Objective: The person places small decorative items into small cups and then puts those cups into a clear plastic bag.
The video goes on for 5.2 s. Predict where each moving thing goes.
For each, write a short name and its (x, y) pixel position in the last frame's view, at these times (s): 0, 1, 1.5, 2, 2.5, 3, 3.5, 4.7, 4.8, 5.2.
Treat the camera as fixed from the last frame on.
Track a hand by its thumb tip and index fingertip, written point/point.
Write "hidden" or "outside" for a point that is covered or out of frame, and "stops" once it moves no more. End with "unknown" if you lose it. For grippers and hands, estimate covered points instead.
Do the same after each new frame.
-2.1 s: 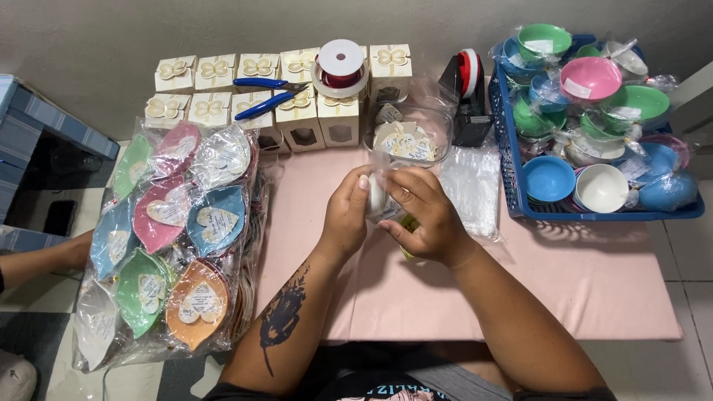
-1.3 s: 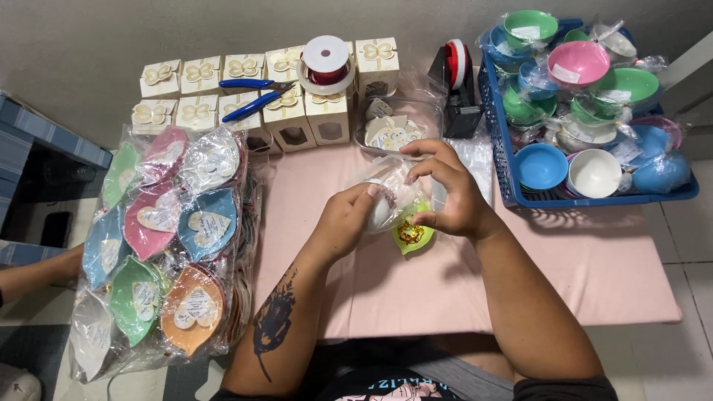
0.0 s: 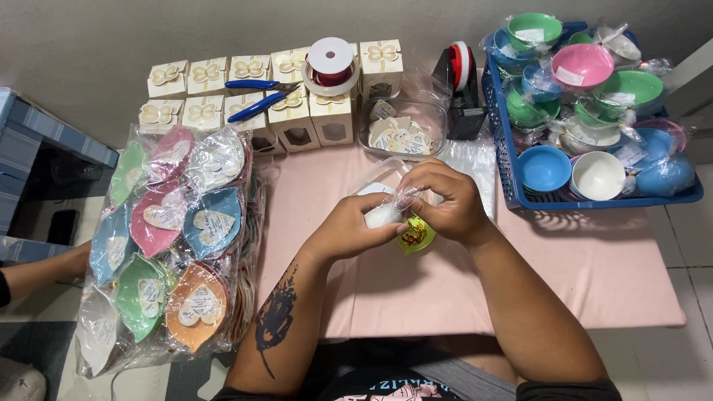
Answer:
small white cup in a clear plastic bag: (382, 216) (369, 201) (375, 200) (381, 199) (384, 198) (375, 200) (383, 191) (378, 194) stops
left hand: (404, 228)/(406, 206) (380, 195)/(378, 188) (386, 193)/(386, 187) (388, 190)/(387, 186) (383, 187)/(374, 181) (385, 187)/(381, 185) (377, 185)/(367, 172) (383, 187)/(374, 178) (384, 188)/(377, 178) (381, 186)/(381, 177)
right hand: (400, 196)/(402, 195) (392, 207)/(407, 159) (398, 187)/(397, 185) (400, 183)/(399, 181) (400, 182)/(402, 181) (393, 190)/(394, 180) (404, 179)/(404, 179) stops

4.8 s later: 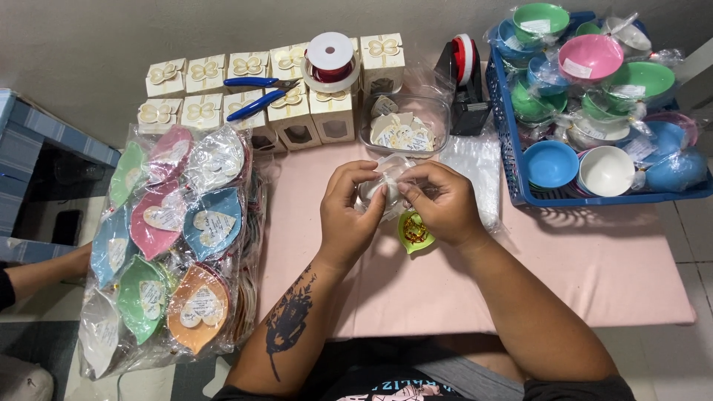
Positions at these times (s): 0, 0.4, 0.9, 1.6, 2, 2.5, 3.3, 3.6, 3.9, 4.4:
small white cup in a clear plastic bag: (379, 193) (378, 192) (379, 196) (382, 198) (381, 199) (378, 195) (380, 207) (379, 208) (375, 203) (378, 202)
left hand: (385, 187)/(377, 177) (382, 185)/(381, 175) (386, 187)/(388, 177) (388, 190)/(391, 183) (390, 190)/(390, 185) (395, 194)/(394, 192) (396, 208)/(394, 198) (394, 210)/(391, 201) (384, 198)/(381, 194) (394, 197)/(390, 193)
right hand: (401, 182)/(400, 179) (402, 178)/(401, 177) (408, 184)/(404, 174) (419, 177)/(406, 173) (408, 184)/(403, 180) (405, 187)/(414, 179) (402, 195)/(397, 194) (400, 196)/(396, 191) (419, 180)/(429, 143) (409, 178)/(410, 172)

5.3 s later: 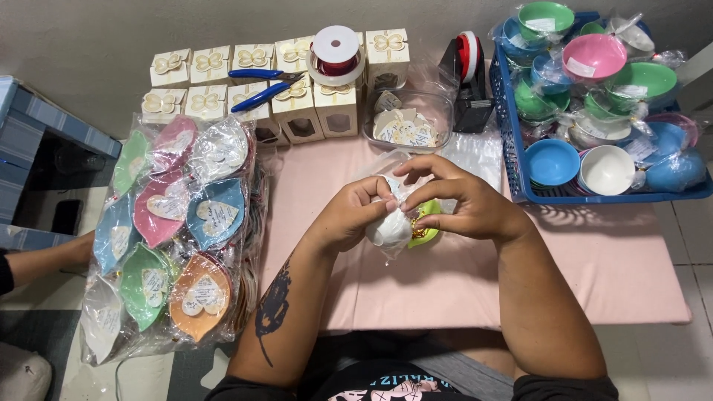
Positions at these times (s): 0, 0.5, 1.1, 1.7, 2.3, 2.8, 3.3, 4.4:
small white cup in a clear plastic bag: (389, 225) (384, 213) (383, 207) (386, 199) (389, 187) (386, 201) (385, 198) (385, 184)
left hand: (396, 204)/(390, 203) (396, 204)/(395, 201) (394, 203)/(395, 195) (402, 202)/(397, 183) (403, 189)/(396, 173) (399, 208)/(413, 179) (397, 204)/(398, 180) (403, 199)/(385, 149)
right hand: (412, 223)/(403, 208) (400, 208)/(407, 204) (399, 200)/(396, 194) (405, 190)/(405, 190) (409, 176)/(410, 173) (407, 195)/(405, 202) (407, 192)/(407, 192) (415, 179)/(412, 175)

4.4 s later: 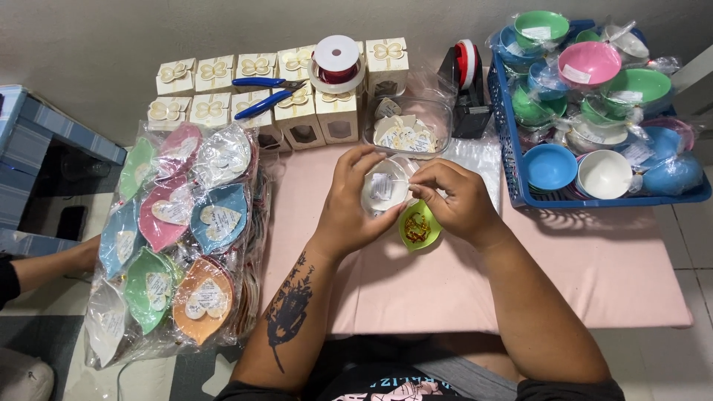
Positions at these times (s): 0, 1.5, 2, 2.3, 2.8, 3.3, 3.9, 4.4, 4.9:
small white cup in a clear plastic bag: (384, 188) (380, 200) (387, 195) (386, 189) (379, 203) (379, 216) (387, 228) (391, 229) (381, 239)
left hand: (402, 203)/(384, 153) (378, 204)/(398, 172) (406, 208)/(396, 166) (397, 197)/(394, 174) (403, 211)/(395, 176) (405, 223)/(398, 206) (402, 211)/(398, 211) (405, 209)/(400, 213) (403, 214)/(402, 222)
right hand: (414, 183)/(410, 179) (405, 193)/(403, 194) (408, 187)/(406, 183) (408, 184)/(408, 181) (403, 198)/(401, 198) (401, 201)/(397, 199) (405, 196)/(401, 194) (412, 194)/(402, 196) (412, 216)/(404, 197)

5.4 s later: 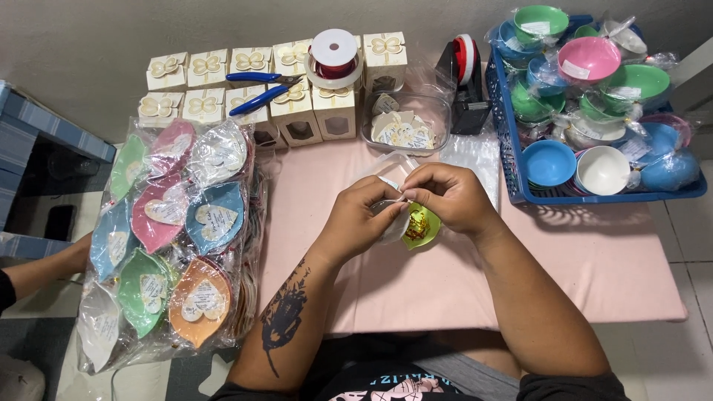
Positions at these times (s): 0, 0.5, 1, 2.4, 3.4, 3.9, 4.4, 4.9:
small white cup in a clear plastic bag: (390, 222) (397, 221) (401, 223) (382, 206) (390, 218) (385, 220) (392, 219) (389, 214)
left hand: (404, 206)/(402, 200) (408, 200)/(409, 195) (413, 205)/(413, 205) (385, 180)/(383, 183) (396, 192)/(397, 196) (394, 193)/(393, 197) (404, 200)/(401, 203) (390, 184)/(394, 189)
right hand: (407, 192)/(405, 186) (411, 182)/(409, 174) (416, 184)/(408, 175) (420, 206)/(425, 212) (421, 178)/(421, 181) (410, 181)/(408, 179) (413, 196)/(411, 190) (408, 188)/(410, 187)

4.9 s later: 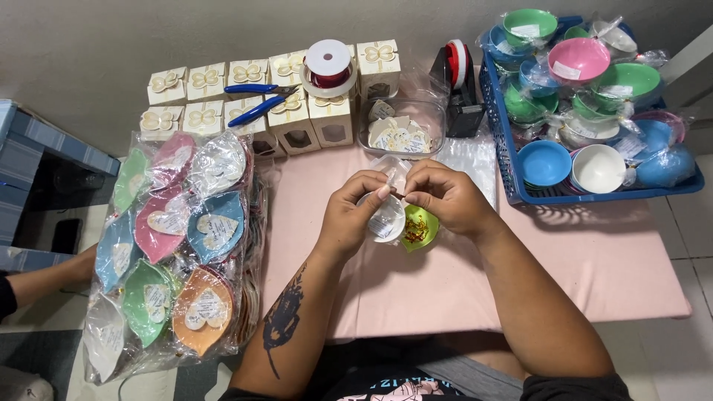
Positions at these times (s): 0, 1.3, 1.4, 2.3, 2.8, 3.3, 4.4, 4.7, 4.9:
small white cup in a clear plastic bag: (385, 219) (391, 224) (392, 228) (384, 212) (394, 206) (399, 214) (393, 223) stops
left hand: (386, 189)/(390, 195) (395, 198)/(398, 207) (396, 199)/(398, 209) (392, 199)/(392, 193) (395, 190)/(401, 184) (397, 195)/(400, 189) (396, 197)/(395, 197) stops
right hand: (404, 193)/(406, 193) (400, 210)/(405, 157) (401, 210)/(396, 167) (399, 190)/(403, 185) (405, 187)/(408, 181) (405, 189)/(409, 184) (409, 186)/(407, 173) (403, 194)/(403, 189) (404, 195)/(405, 197)

